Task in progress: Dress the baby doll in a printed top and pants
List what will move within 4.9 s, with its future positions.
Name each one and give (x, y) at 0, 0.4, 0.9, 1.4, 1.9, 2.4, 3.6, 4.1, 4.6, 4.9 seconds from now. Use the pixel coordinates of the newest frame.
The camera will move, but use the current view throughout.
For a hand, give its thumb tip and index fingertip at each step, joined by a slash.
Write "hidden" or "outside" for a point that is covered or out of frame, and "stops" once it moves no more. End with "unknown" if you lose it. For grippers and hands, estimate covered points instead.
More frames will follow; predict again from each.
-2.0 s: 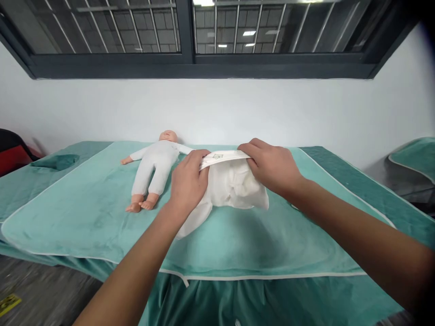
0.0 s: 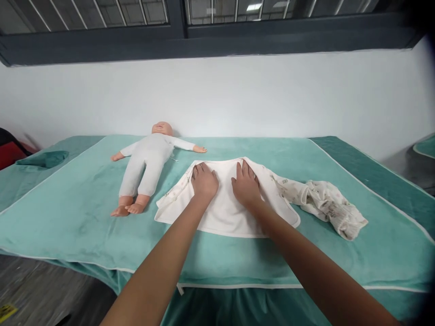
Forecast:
white printed baby top: (228, 199) (228, 186) (227, 183) (227, 182) (228, 183) (229, 181) (228, 181) (229, 183) (225, 184) (223, 184)
left hand: (212, 172)/(203, 164) (215, 164)/(205, 155) (215, 163)/(205, 157) (215, 163)/(205, 157) (219, 168)/(215, 160) (222, 168)/(219, 160) (217, 169)/(215, 161) (220, 173)/(217, 164) (214, 169)/(205, 163) (213, 167)/(206, 162)
right hand: (235, 178)/(238, 163) (235, 167)/(240, 155) (235, 165)/(240, 155) (235, 164)/(239, 157) (232, 168)/(230, 163) (229, 169)/(232, 161) (228, 168)/(231, 161) (224, 170)/(231, 161) (223, 171)/(227, 161) unknown

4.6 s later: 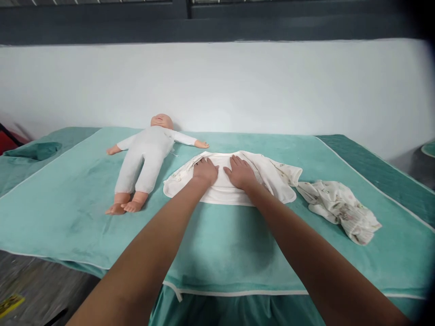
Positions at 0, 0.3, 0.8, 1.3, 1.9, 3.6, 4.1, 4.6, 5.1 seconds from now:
left hand: (216, 166)/(207, 159) (216, 163)/(207, 158) (220, 169)/(222, 160) (219, 164)/(216, 157) (218, 163)/(216, 155) unknown

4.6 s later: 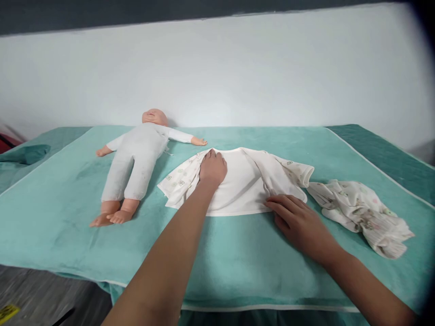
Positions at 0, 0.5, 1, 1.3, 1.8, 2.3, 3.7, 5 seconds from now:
right hand: (276, 213)/(264, 205) (289, 216)/(284, 224) (211, 219)/(212, 216) (209, 215)/(208, 218) (239, 195)/(244, 180) (276, 175)/(276, 165) (303, 161)/(303, 150) (235, 166)/(241, 156)

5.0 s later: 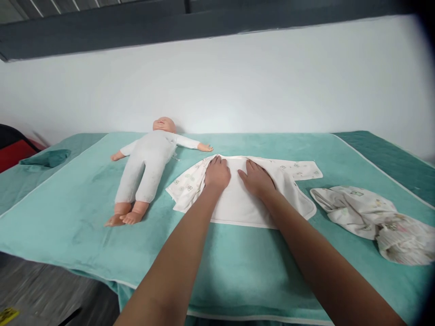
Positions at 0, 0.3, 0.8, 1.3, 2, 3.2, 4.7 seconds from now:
left hand: (225, 166)/(225, 163) (225, 166)/(225, 162) (225, 166)/(224, 161) (229, 174)/(228, 169) (209, 193)/(211, 184) (186, 196)/(189, 191) (191, 231)/(190, 216)
right hand: (239, 171)/(246, 162) (240, 172)/(246, 162) (240, 174)/(245, 163) (239, 179)/(246, 167) (238, 205)/(242, 186) (209, 187)/(211, 173) (209, 195)/(210, 180)

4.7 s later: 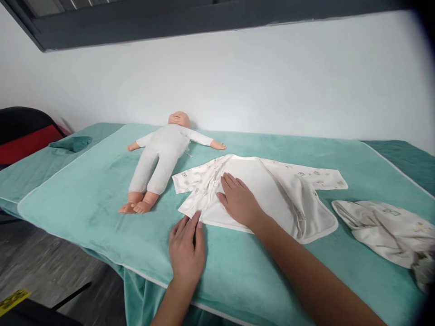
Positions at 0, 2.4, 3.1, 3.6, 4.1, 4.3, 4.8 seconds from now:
white printed baby top: (257, 195) (298, 207) (298, 207) (298, 207) (298, 207) (231, 200) (227, 199)
baby doll: (167, 147) (176, 152) (256, 186) (257, 186) (263, 192) (272, 193) (276, 195)
left hand: (199, 227)/(200, 212) (159, 148)/(169, 147) (249, 190)/(243, 172) (239, 185)/(236, 172) (239, 188)/(238, 178) (223, 183)/(225, 174) (197, 172)/(200, 173)
right hand: (219, 192)/(221, 178) (180, 119)/(182, 121) unknown

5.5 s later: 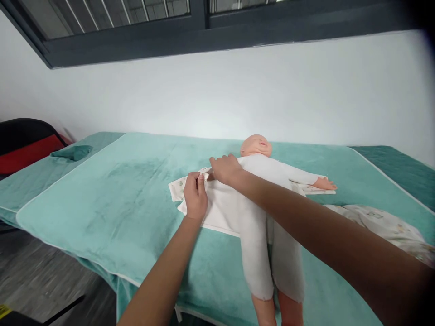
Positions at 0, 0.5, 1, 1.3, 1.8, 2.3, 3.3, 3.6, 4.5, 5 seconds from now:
white printed baby top: (221, 206) (221, 206) (223, 206) (217, 204) (213, 200) (233, 196) (217, 189) (217, 188) (270, 210) (265, 207)
baby doll: (266, 199) (261, 195) (263, 194) (258, 191) (246, 191) (250, 194) (237, 192) (236, 191) (236, 191) (229, 187)
left hand: (202, 176)/(206, 180) (214, 180)/(209, 169) (214, 179)/(217, 170) (214, 161)/(214, 171) (235, 153)/(229, 165) (232, 177)/(230, 185) (167, 178)/(170, 166) (168, 184)/(174, 167) (273, 169)/(278, 164) (262, 168)/(270, 164)
right hand: (211, 174)/(214, 166) (264, 158)/(264, 155) (286, 173)/(287, 166) (281, 172)/(283, 164) (267, 180)/(270, 165) (271, 177)/(271, 177) (259, 188)/(259, 177) (258, 185)/(255, 174) (323, 169)/(320, 170) (303, 173)/(306, 181)

